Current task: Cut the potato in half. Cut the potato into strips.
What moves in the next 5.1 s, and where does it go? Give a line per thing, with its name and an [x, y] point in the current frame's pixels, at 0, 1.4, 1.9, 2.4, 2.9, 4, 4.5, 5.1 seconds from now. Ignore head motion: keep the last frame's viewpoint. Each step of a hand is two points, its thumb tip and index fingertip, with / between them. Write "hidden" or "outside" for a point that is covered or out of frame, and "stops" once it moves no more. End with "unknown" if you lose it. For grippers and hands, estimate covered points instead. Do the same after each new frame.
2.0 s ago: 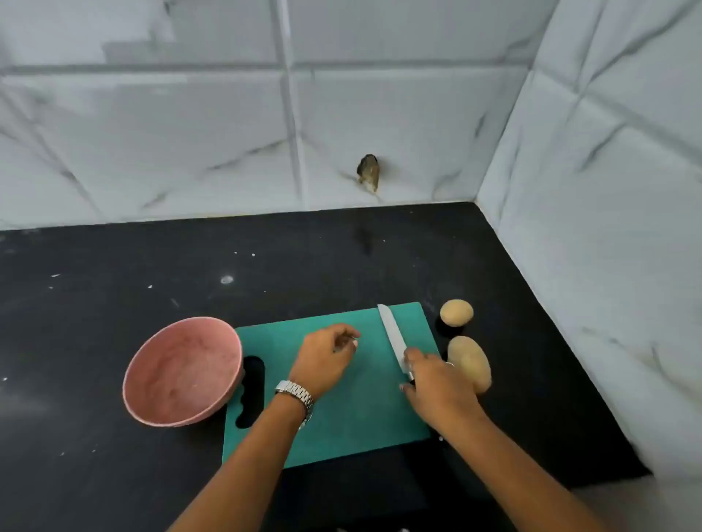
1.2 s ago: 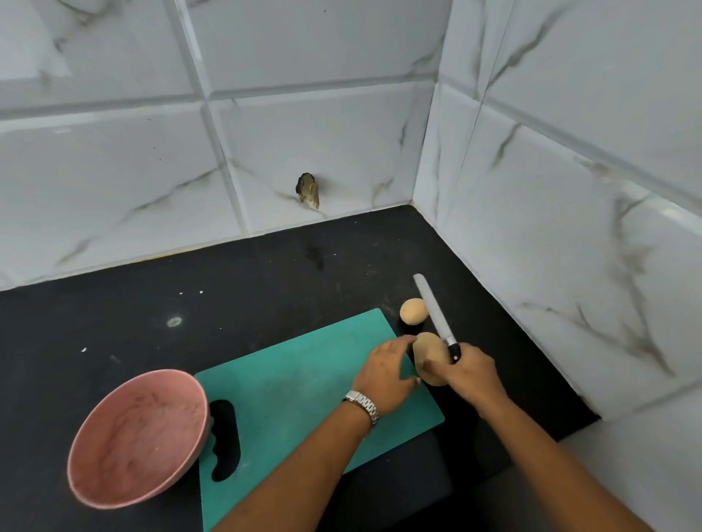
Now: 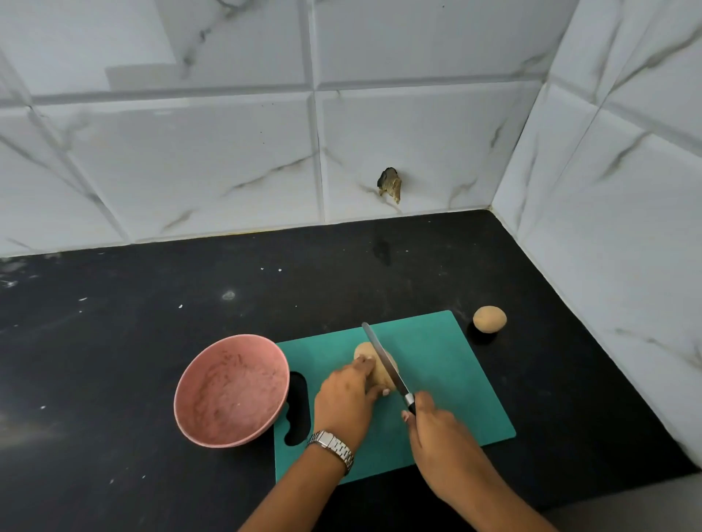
kitchen knife with black handle: [397, 381] [382, 383] [390, 403] [395, 413] [404, 426] [417, 310] [418, 313] [459, 345]
large oblong potato: [375, 366] [377, 367] [375, 369] [374, 369] [371, 369] [386, 357] [363, 367] [369, 394]
potato half: hidden hidden hidden hidden hidden [407, 340] [427, 338] [442, 366]
left hand: [385, 378]/[375, 353] [376, 444]/[373, 406] [378, 386]/[373, 366] [387, 377]/[365, 360] [376, 380]/[347, 346] [405, 378]/[380, 336] [372, 383]/[356, 334] [387, 446]/[337, 374]
right hand: [399, 403]/[406, 413] [397, 408]/[391, 402] [401, 423]/[401, 423] [407, 434]/[404, 436] [421, 457]/[418, 459] [410, 324]/[408, 332] [421, 346]/[429, 325] [428, 394]/[463, 343]

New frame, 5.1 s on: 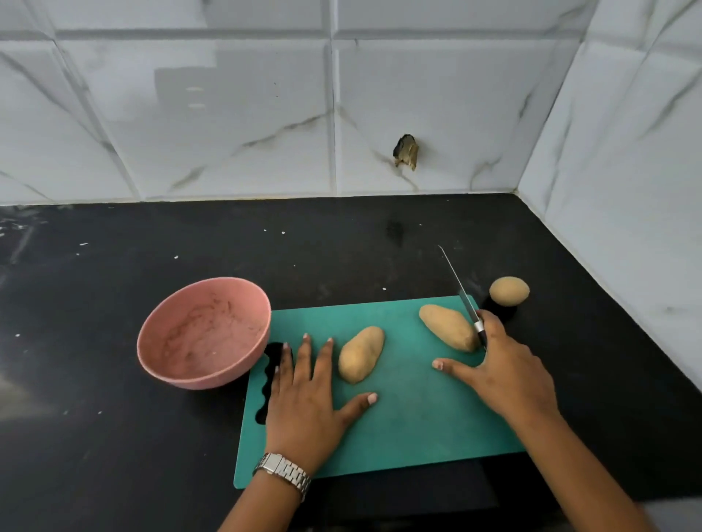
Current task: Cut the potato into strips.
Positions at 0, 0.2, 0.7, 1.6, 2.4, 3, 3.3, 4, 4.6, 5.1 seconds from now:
kitchen knife with black handle: [471, 308] [479, 332] [422, 396] [408, 367] [406, 391] [399, 397] [397, 396] [380, 380] [410, 409] [396, 405]
large oblong potato: [361, 354] [361, 354] [361, 354] [366, 357] [369, 392] stops
left hand: [373, 398]/[328, 329] [380, 414]/[335, 352] [366, 427]/[348, 378] [363, 366]/[361, 328] [257, 382]/[260, 363] [375, 386]/[361, 347] [370, 388]/[363, 352] stops
right hand: [431, 360]/[476, 310] [434, 384]/[476, 336] [406, 438]/[433, 415] [412, 391]/[412, 375] [412, 412]/[410, 409] [402, 419]/[406, 421] [399, 423]/[406, 412] [392, 429]/[397, 396] [421, 446]/[423, 425] [403, 437]/[407, 422]

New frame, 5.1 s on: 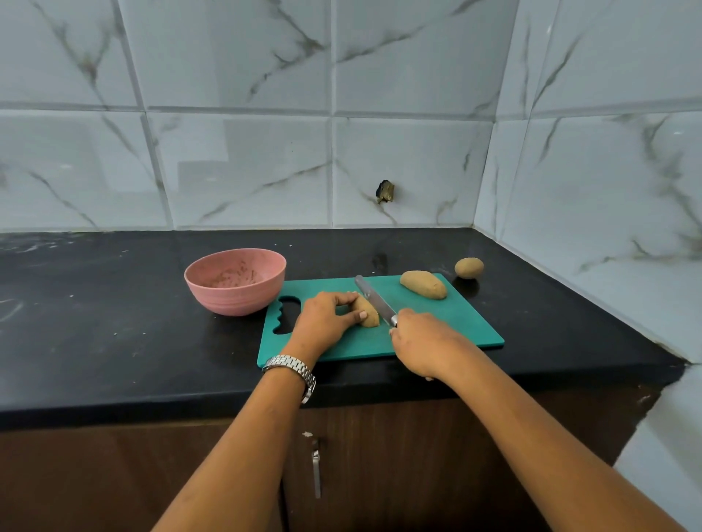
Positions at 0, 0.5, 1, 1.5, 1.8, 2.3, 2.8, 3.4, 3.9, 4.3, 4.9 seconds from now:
kitchen knife with black handle: [385, 310] [375, 307] [383, 327] [387, 308] [379, 310] [368, 305] [375, 325] [383, 309] [373, 309] [369, 308] [363, 301]
right hand: [392, 331]/[395, 329] [389, 340]/[388, 323] [401, 361]/[396, 348] [394, 327]/[400, 329] [389, 333]/[393, 328] [385, 346]/[383, 319] [395, 365]/[389, 345] [392, 329]/[397, 328] [382, 329]/[385, 323] [384, 345]/[384, 318] [385, 341]/[378, 313]

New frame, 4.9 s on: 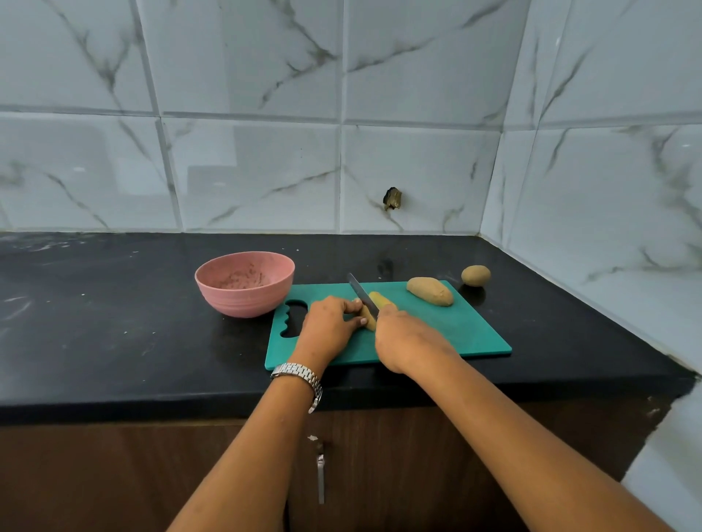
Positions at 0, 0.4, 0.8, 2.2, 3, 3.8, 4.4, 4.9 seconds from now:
kitchen knife with black handle: [371, 306] [365, 303] [379, 335] [387, 313] [396, 323] [379, 324] [368, 318] [396, 332]
large oblong potato: [371, 313] [374, 305] [384, 309] [388, 306] [398, 305] stops
left hand: [364, 316]/[362, 303] [362, 317]/[365, 309] [363, 317]/[360, 305] [364, 312]/[363, 302] [363, 302]/[361, 311] [366, 318]/[358, 304] stops
right hand: [392, 346]/[386, 318] [388, 343]/[378, 312] [407, 385]/[396, 359] [392, 320]/[401, 328] [405, 335]/[410, 337] [387, 342]/[393, 343] [383, 355]/[382, 339] [402, 343]/[407, 356]

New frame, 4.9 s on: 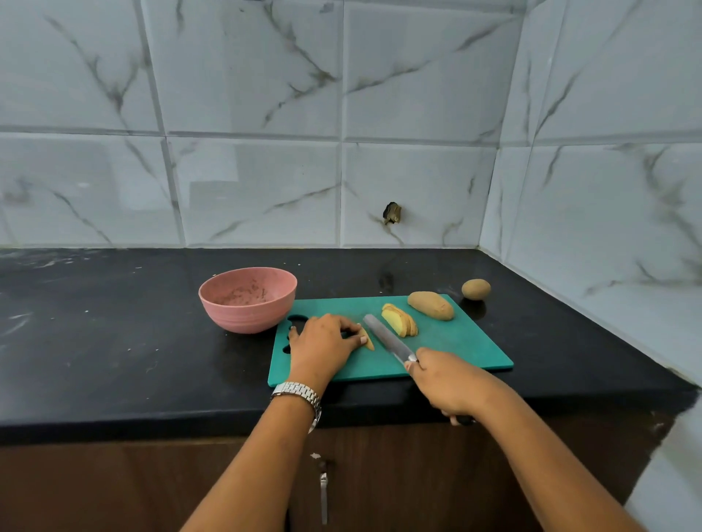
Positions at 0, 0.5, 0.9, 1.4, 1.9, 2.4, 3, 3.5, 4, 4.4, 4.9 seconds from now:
kitchen knife with black handle: [398, 348] [382, 344] [375, 341] [385, 361] [408, 348] [398, 352] [375, 339] [364, 337] [391, 358] [418, 338] [421, 324]
potato strip with skin: [365, 338] [365, 339] [364, 339] [360, 336] [352, 337] [347, 328] [349, 334] [345, 334] [344, 333] [354, 332] [360, 320]
left hand: [365, 330]/[358, 325] [362, 330]/[357, 327] [355, 329]/[358, 327] [349, 331]/[355, 333] [367, 334]/[353, 329] [353, 331]/[350, 320] [353, 331]/[350, 332] [349, 331]/[348, 332] [348, 329]/[343, 334] [353, 328]/[346, 317] [358, 313]/[362, 303]
right hand: [405, 359]/[409, 372] [389, 360]/[395, 363] [391, 370]/[391, 360] [408, 406]/[403, 385] [415, 365]/[419, 368] [406, 364]/[412, 372] [386, 353]/[391, 354] [383, 364]/[381, 348] [402, 377]/[406, 379] [422, 349]/[425, 362] [425, 334]/[425, 348]

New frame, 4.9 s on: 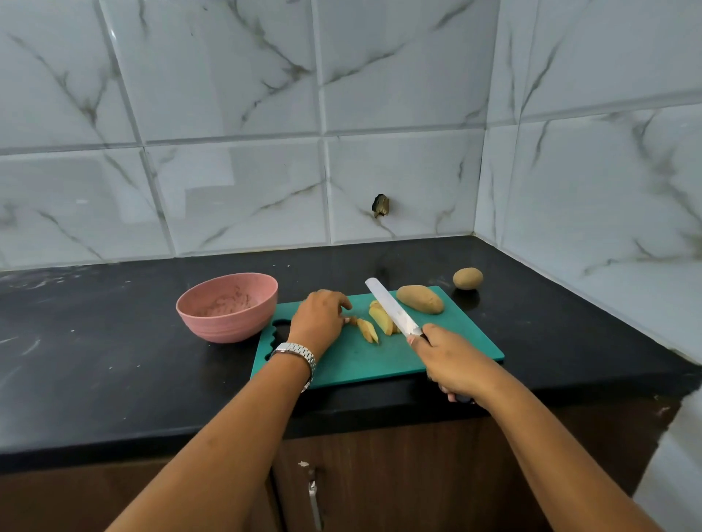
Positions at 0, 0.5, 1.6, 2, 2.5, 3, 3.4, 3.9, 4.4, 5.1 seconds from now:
kitchen knife with black handle: [404, 321] [407, 318] [345, 326] [353, 338] [390, 313] [393, 306] [396, 309] [395, 308] [384, 318] [375, 341]
potato strip with skin: [347, 320] [332, 319] [329, 321] [334, 321] [339, 319] [350, 316] [334, 304] hidden hidden [327, 306]
yellow potato strip: [367, 330] [367, 330] [367, 330] [367, 330] [367, 330] [367, 330] [367, 330] [370, 330] [355, 332] [343, 333]
left hand: [344, 313]/[348, 302] [317, 315]/[334, 295] [321, 313]/[321, 314] [321, 314]/[319, 316] [327, 325]/[330, 309] [351, 313]/[353, 307] [332, 304]/[336, 297] [351, 324]/[358, 316] [341, 332]/[344, 330] [333, 332]/[337, 330]
right hand: [407, 332]/[410, 346] [410, 328]/[411, 341] [368, 345]/[364, 334] [377, 365]/[371, 349] [397, 324]/[403, 333] [397, 315]/[398, 329] [400, 320]/[401, 335] [399, 319]/[399, 333] [387, 328]/[390, 334] [381, 351]/[388, 349]

